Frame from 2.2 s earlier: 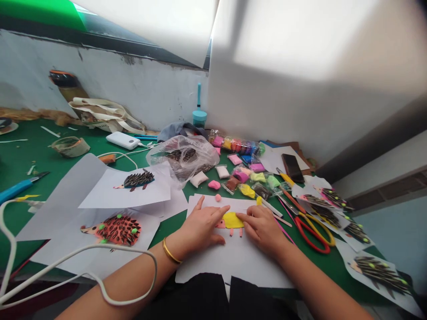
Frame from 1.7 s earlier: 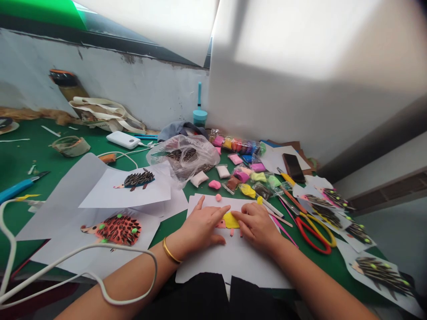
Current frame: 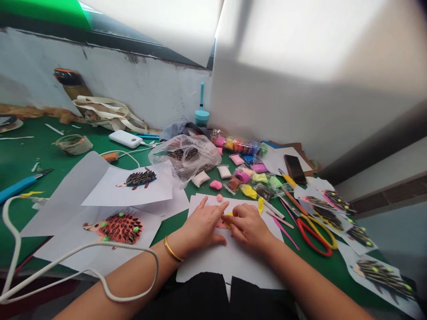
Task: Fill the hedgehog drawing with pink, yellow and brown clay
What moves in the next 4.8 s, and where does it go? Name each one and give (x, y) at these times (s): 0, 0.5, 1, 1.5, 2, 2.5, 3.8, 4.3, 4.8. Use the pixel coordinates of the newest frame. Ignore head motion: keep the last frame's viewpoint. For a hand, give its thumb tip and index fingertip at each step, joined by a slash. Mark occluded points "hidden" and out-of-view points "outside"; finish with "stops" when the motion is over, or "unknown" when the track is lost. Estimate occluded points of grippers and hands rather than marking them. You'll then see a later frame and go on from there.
right hand: (232, 224)/(223, 219) (233, 222)/(225, 219) (237, 218)/(227, 214) (241, 214)/(232, 211) (244, 216)/(235, 214) (246, 217)/(237, 212) (250, 218)/(240, 215) (252, 220)/(242, 217) (254, 221)/(244, 217)

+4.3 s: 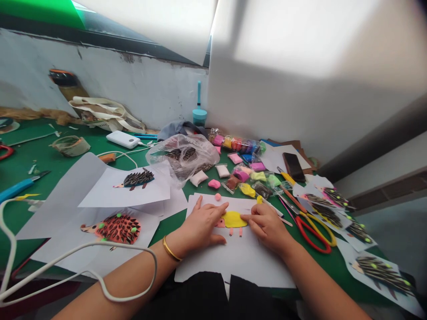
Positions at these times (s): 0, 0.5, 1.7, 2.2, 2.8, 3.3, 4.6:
left hand: (226, 244)/(231, 204) (226, 244)/(231, 204) (226, 245)/(231, 205) (226, 244)/(231, 204) (226, 243)/(231, 204) (226, 244)/(231, 204) (219, 235)/(228, 201)
right hand: (251, 219)/(241, 216) (253, 220)/(243, 216) (248, 231)/(237, 230) (240, 233)/(229, 230) (236, 234)/(224, 229) (237, 234)/(224, 229) (244, 227)/(231, 221)

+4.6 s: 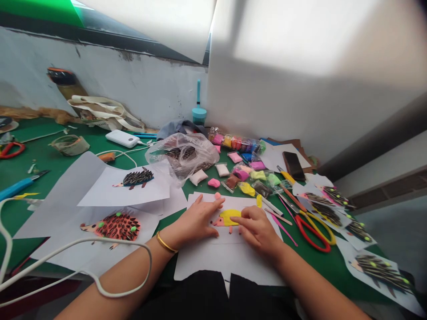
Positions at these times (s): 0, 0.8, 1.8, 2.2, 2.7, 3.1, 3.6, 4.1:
left hand: (218, 234)/(227, 200) (217, 232)/(225, 203) (234, 269)/(236, 245) stops
right hand: (243, 226)/(230, 220) (249, 218)/(241, 202) (238, 226)/(228, 220) (241, 225)/(231, 219) (242, 226)/(232, 221) (245, 225)/(235, 220) stops

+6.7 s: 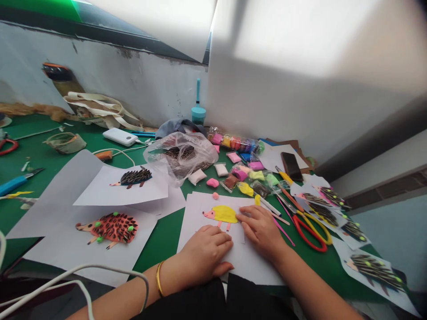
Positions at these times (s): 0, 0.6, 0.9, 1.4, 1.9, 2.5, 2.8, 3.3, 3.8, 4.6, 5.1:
right hand: (245, 222)/(236, 217) (247, 221)/(238, 218) (247, 222)/(237, 218) (248, 221)/(238, 218) (244, 222)/(235, 215) (241, 220)/(232, 211) (237, 218)/(229, 208) (233, 213)/(226, 209) (233, 213)/(225, 207) (226, 215)/(219, 209) (222, 216)/(215, 210)

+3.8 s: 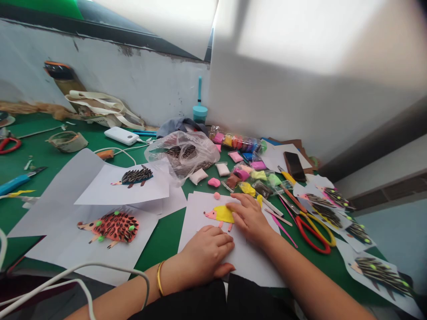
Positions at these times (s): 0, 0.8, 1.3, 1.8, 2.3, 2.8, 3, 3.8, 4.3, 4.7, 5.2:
right hand: (235, 213)/(226, 207) (227, 215)/(220, 209) (223, 216)/(216, 210) (221, 217)/(213, 212) (222, 216)/(213, 211) (221, 216)/(213, 211) (221, 215)/(213, 210) (226, 213)/(218, 207) (231, 221)/(221, 218) (230, 224)/(220, 219) (230, 221)/(221, 213)

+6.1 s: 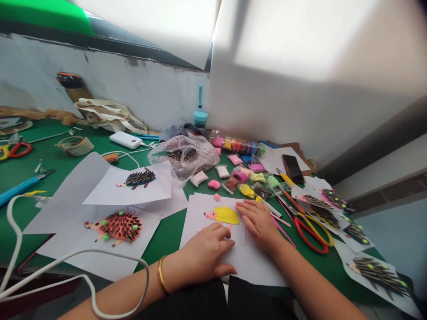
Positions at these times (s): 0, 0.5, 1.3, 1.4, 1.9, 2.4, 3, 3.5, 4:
hedgehog drawing card with yellow clay: (224, 219) (230, 219) (230, 218) (230, 217) (229, 214) (225, 210) (223, 213) (225, 218) (227, 222)
left hand: (235, 276)/(236, 247) (231, 239)/(230, 216) (226, 216)/(231, 203) (221, 208)/(226, 199) (211, 194)/(216, 184) (212, 196)/(220, 188) (207, 202)/(210, 200) (206, 202)/(207, 204) (210, 202)/(212, 203)
right hand: (244, 216)/(235, 207) (240, 220)/(231, 211) (243, 218)/(234, 214) (243, 218)/(234, 214) (244, 211)/(235, 204) (236, 209)/(235, 214) (231, 223)/(224, 215) (242, 208)/(235, 203) (244, 208)/(237, 200)

